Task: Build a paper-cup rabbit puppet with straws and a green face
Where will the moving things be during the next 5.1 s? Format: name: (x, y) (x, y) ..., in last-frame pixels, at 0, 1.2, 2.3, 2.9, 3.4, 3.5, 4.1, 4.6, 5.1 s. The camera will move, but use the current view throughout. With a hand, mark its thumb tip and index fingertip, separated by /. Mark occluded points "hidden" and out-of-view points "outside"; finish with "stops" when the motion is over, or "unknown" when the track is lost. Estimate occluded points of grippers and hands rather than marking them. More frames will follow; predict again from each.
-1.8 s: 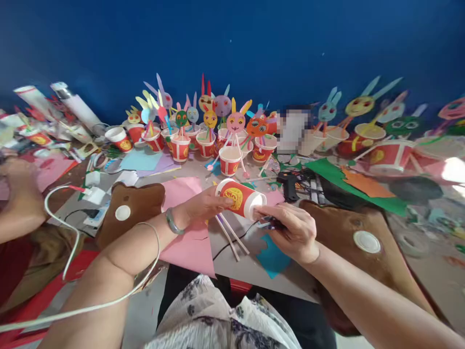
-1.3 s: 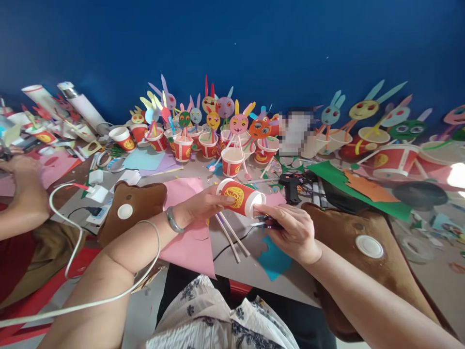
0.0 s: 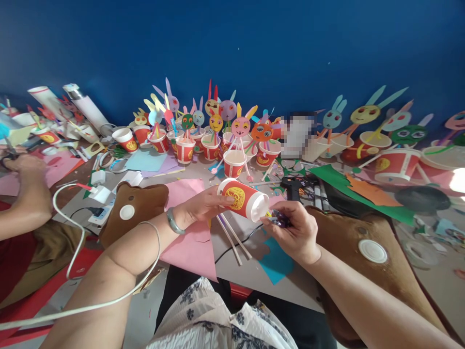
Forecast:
red paper cup with yellow emblem: (243, 200) (243, 203) (244, 213) (236, 203) stops
dark purple-handled scissors: (277, 219) (281, 216) (267, 224) (264, 215) (260, 214) stops
left hand: (236, 199)/(243, 193) (233, 205)/(242, 200) (244, 227)/(257, 200) (248, 216)/(243, 184) (248, 218)/(244, 187) (248, 216)/(244, 186) (251, 217)/(243, 186) (252, 218)/(239, 188) (250, 216)/(238, 190)
right hand: (262, 215)/(272, 212) (258, 223)/(258, 198) (249, 224)/(250, 201) (258, 217)/(260, 210) (256, 217)/(258, 211) (257, 216)/(258, 210) (257, 216)/(257, 209) (258, 216)/(262, 215) (259, 215)/(262, 210)

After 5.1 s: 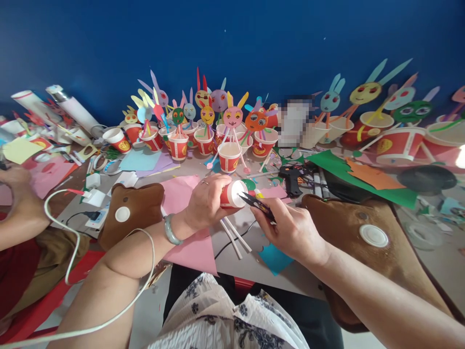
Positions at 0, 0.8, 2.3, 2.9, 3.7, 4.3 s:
left hand: (246, 210)/(233, 183) (246, 214)/(236, 184) (240, 214)/(242, 180) (242, 211)/(241, 182) (238, 220)/(243, 184) (233, 225)/(242, 188)

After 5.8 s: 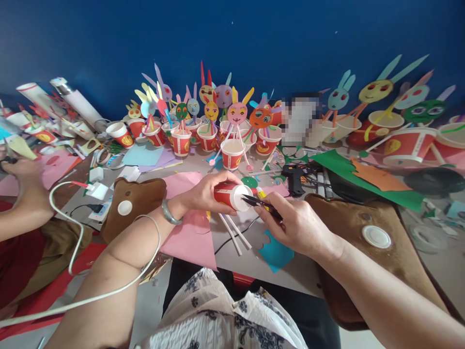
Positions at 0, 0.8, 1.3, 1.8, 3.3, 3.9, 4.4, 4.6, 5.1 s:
red paper cup with yellow emblem: (232, 196) (232, 195) (234, 198) (238, 200) hidden (207, 161) (206, 158) stops
dark purple-handled scissors: (262, 205) (262, 205) (278, 209) (266, 218) hidden (242, 206) (256, 182) (259, 200) (259, 200)
bunch of white and purple straws: (234, 232) (234, 232) (234, 232) (234, 232) (234, 232) (234, 232) (234, 232) (234, 232) (224, 218)
left hand: (235, 218)/(242, 187) (235, 217)/(240, 185) (236, 220)/(242, 187) (247, 221)/(252, 187) (239, 200)/(234, 155) (214, 159)/(209, 145) (217, 168)/(205, 145) (215, 165)/(203, 145) (215, 164)/(201, 146)
right hand: (259, 207)/(260, 204) (260, 208)/(262, 209) (263, 212)/(276, 211) (260, 218)/(254, 212) unknown

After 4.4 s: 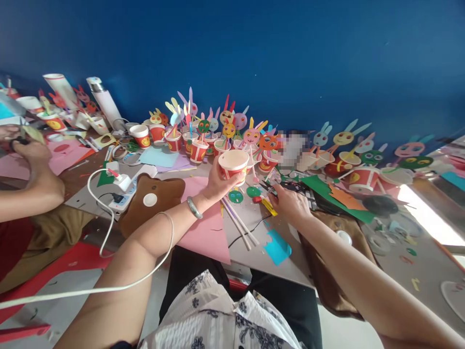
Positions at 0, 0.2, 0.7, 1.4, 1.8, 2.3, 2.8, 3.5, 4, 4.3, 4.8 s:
red paper cup with yellow emblem: (234, 166) (232, 167) (231, 166) (250, 182) (253, 189) (256, 194) (254, 191) (252, 188) (254, 193) (257, 195) (259, 197)
dark purple-handled scissors: (270, 189) (272, 204) stops
bunch of white and purple straws: (239, 223) (239, 223) (238, 218) (373, 134) (319, 146) (317, 161) (306, 176) (326, 186) (337, 200) (336, 198) (321, 183)
left hand: (246, 174)/(232, 156) (244, 172)/(230, 156) (242, 171)/(228, 156) (257, 197)/(246, 168) (261, 206)/(253, 178) (261, 212)/(253, 181) unknown
right hand: (268, 194)/(271, 192) (267, 196)/(273, 191) (244, 220)/(248, 223) (297, 162)/(299, 162) (278, 168)/(278, 165) (270, 179)/(269, 181) (264, 184)/(263, 186) (269, 182)/(270, 184) (261, 185)/(260, 186) (261, 186)/(261, 187) (258, 187)/(257, 183)

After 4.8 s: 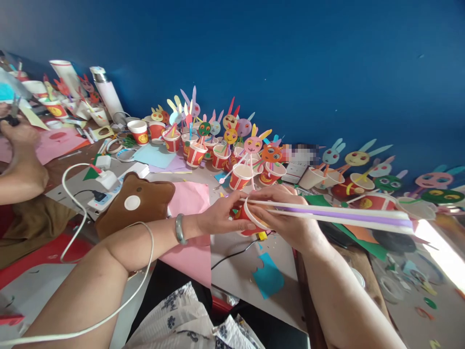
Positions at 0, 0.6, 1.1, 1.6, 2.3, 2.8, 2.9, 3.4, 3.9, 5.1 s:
red paper cup with yellow emblem: (251, 215) (251, 213) (248, 194) (247, 189) (245, 192) (250, 192) (249, 192) (252, 192) (254, 191) (249, 190)
bunch of white and purple straws: (327, 214) (297, 202) (258, 155) (234, 180) (218, 178) (214, 176) (214, 176) (218, 177) (218, 178) (216, 172)
left hand: (254, 228)/(255, 202) (253, 223)/(253, 196) (244, 188)/(244, 183) (244, 194)/(238, 178) (238, 181)/(234, 185) (230, 176)/(233, 183) (229, 175)/(235, 182) (226, 173)/(235, 180) (231, 176)/(234, 180) (239, 181)/(237, 179)
right hand: (251, 204)/(251, 199) (249, 201)/(250, 197) (240, 206)/(253, 171) (244, 204)/(247, 172) (243, 204)/(245, 173) (242, 205)/(246, 176) (240, 205)/(247, 176) (240, 202)/(249, 175) (240, 200)/(251, 173) (236, 199)/(248, 172)

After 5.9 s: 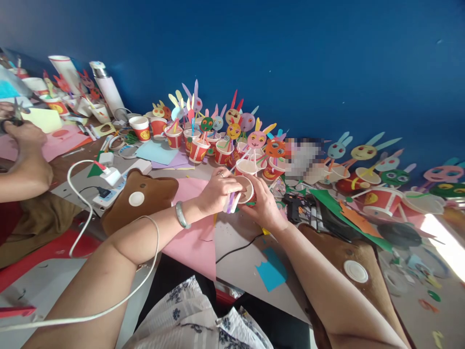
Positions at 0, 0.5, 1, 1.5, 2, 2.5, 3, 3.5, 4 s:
bunch of white and purple straws: (232, 201) (219, 185) (214, 185) (261, 186) (247, 166) (222, 160) (214, 161) (209, 170) (207, 169)
left hand: (244, 194)/(241, 199) (249, 192)/(247, 194) (248, 193)/(244, 192) (248, 182)/(243, 166) (240, 193)/(256, 189) (229, 185)/(232, 192) (233, 187)/(237, 192) (243, 196)/(252, 191) (245, 197)/(250, 194)
right hand: (236, 201)/(240, 174) (237, 199)/(246, 172) (238, 201)/(249, 173) (239, 193)/(258, 167) (240, 194)/(256, 168) (231, 200)/(243, 177) (235, 199)/(247, 177) (236, 205)/(255, 178) (233, 207)/(252, 178)

